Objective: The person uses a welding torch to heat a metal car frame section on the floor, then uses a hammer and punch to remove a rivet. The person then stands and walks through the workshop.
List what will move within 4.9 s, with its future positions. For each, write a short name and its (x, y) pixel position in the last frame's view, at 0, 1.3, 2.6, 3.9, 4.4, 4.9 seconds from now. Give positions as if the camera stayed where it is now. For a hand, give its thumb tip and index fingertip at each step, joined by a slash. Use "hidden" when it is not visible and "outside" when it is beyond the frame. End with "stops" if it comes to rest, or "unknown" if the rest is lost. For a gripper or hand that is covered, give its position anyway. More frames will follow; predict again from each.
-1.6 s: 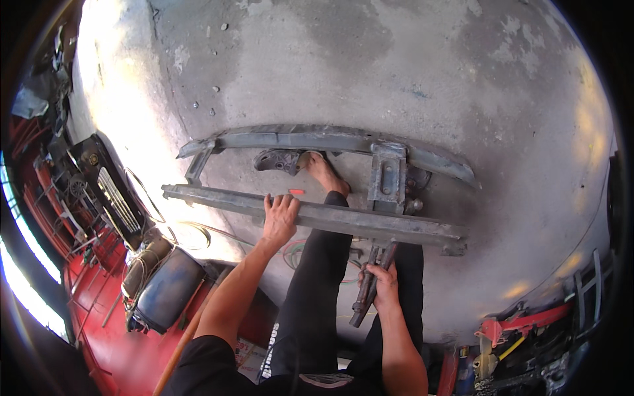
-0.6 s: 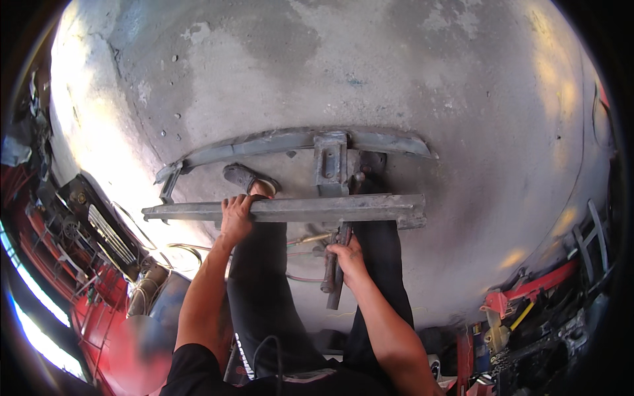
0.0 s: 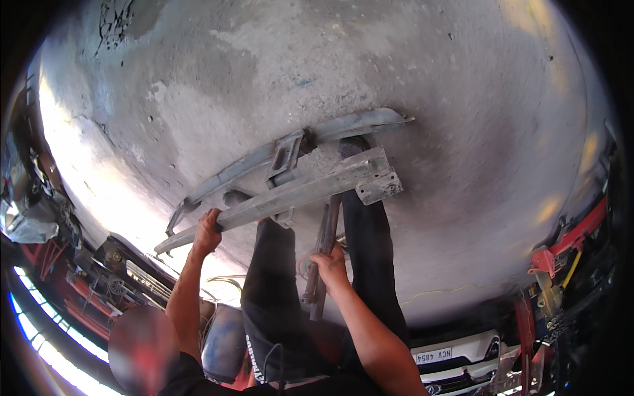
grey metal bumper frame section: (269, 152) (215, 145) (249, 145) (234, 158) stops
ball-peen hammer: (325, 257) (330, 263) (337, 246) (331, 235) (300, 192) (289, 192)
long steel chisel punch: (315, 257) (289, 277) (286, 256) (297, 257) (276, 203) (278, 219)
left hand: (216, 226)/(221, 213) (236, 212)/(235, 201) (294, 200)/(297, 190) (313, 240)/(314, 238) (317, 236)/(327, 230) (317, 240)/(317, 232)
right hand: (313, 256)/(318, 245) (319, 276)/(324, 265) (331, 271)/(340, 259) (331, 254)/(331, 235) (316, 215)/(309, 192) (299, 213)/(297, 189)

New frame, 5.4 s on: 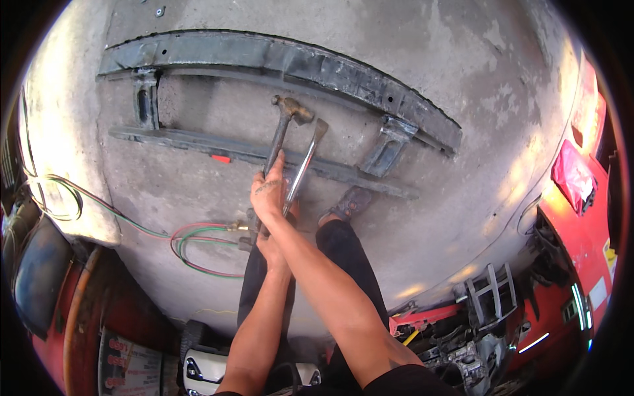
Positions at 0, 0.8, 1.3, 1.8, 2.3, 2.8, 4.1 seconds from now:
ball-peen hammer: (276, 147) (256, 155) stops
long steel chisel punch: (301, 172) (294, 160) (286, 155) stops
left hand: (283, 222)/(277, 217) (263, 206)/(257, 197) (248, 273)/(246, 261) (252, 358)/(254, 350) (278, 373)/(278, 363) (277, 384)/(278, 372) (286, 363)/(284, 354)
right hand: (261, 174)/(285, 152) (363, 316)/(368, 298) (370, 308)/(376, 292) (423, 326)/(427, 311) (442, 331)/(441, 314) (405, 343)/(404, 332) (412, 358)/(409, 350)

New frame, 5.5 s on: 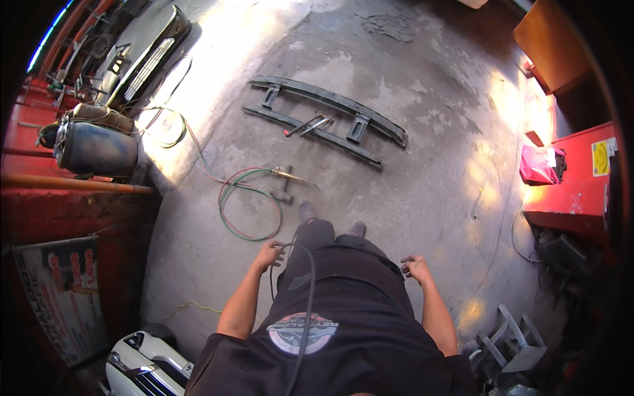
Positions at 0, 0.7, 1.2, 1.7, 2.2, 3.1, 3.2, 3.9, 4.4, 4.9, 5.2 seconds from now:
left hand: (281, 248)/(283, 246) (282, 251)/(283, 249) (279, 247)/(280, 244) (282, 249)/(283, 246) (283, 252)/(283, 249) (284, 253)/(285, 249) (284, 252)/(285, 249) (279, 221)/(282, 217) (141, 337)/(191, 363) (115, 367)/outside (116, 365)/outside
right hand: (407, 266)/(402, 261) (405, 265)/(401, 261) (404, 268)/(400, 264) (404, 265)/(399, 261) (403, 265)/(398, 262) (407, 256)/(401, 252) (408, 253)/(402, 248) (413, 263)/(408, 260) stops

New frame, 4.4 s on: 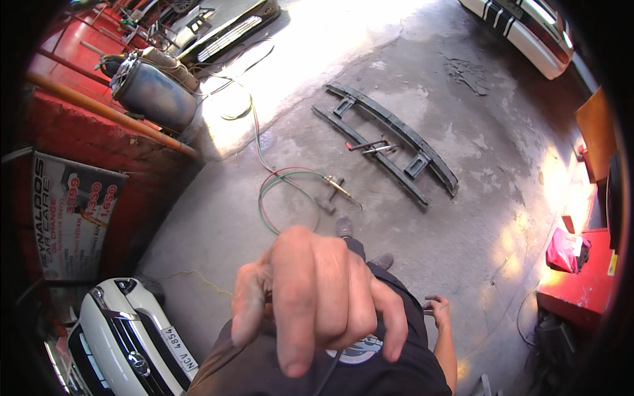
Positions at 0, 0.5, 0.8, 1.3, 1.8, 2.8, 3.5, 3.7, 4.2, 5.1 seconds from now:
left hand: (235, 329)/(289, 365) (198, 373)/outside (199, 368)/outside (228, 338)/(289, 394) (291, 302)/(352, 356) (302, 243)/(342, 308) (329, 213)/(327, 207) (327, 211)/(327, 210) (339, 203)/(348, 201) (445, 139)/(437, 147)
right hand: (431, 303)/(426, 298) (431, 307)/(426, 303) (432, 306)/(426, 301) (431, 306)/(426, 301) (430, 305)/(425, 300) (426, 300)/(421, 295) (412, 286)/(407, 282) (400, 270)/(397, 265) (401, 258)/(400, 247) (521, 171)/(511, 168)

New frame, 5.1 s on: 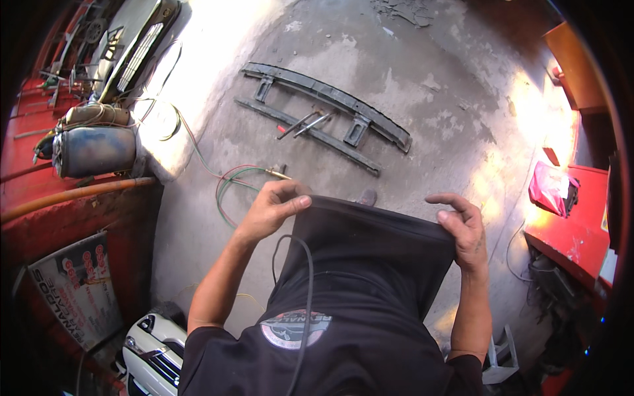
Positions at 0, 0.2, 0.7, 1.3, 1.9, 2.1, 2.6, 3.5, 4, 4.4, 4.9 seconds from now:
left hand: (310, 199)/(309, 203) (249, 266)/(257, 250) outside (198, 337)/(194, 327) (329, 225)/(326, 222) (309, 229)/(307, 230) (291, 225)/(288, 229) (324, 193)/(323, 198) (379, 203)/(353, 200) (377, 203)/(354, 196) (362, 197)/(348, 196)
right hand: (441, 216)/(431, 201) (547, 281)/(545, 231) outside (454, 325)/(449, 309) (416, 233)/(417, 233) (398, 227)/(399, 225) (415, 211)/(415, 211) (436, 169)/(436, 160) (435, 164)/(433, 154) stops

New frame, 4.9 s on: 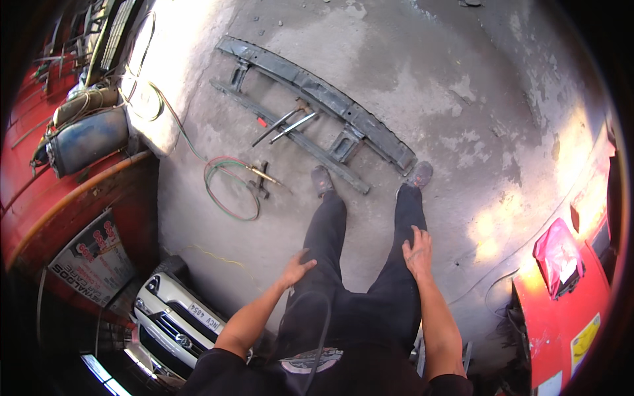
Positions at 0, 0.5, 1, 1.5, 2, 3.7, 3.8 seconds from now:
left hand: (315, 261)/(307, 248) (261, 224)/(264, 217) (259, 238)/(263, 233) (263, 246)/(267, 239) (273, 283)/(277, 275) (233, 274)/(237, 270) (232, 273)/(236, 269)
right hand: (408, 243)/(415, 226) (390, 293)/(395, 281) (385, 295)/(392, 279) (385, 312)/(390, 296) (397, 305)/(397, 292) (318, 297)/(316, 284) (316, 294)/(314, 282)

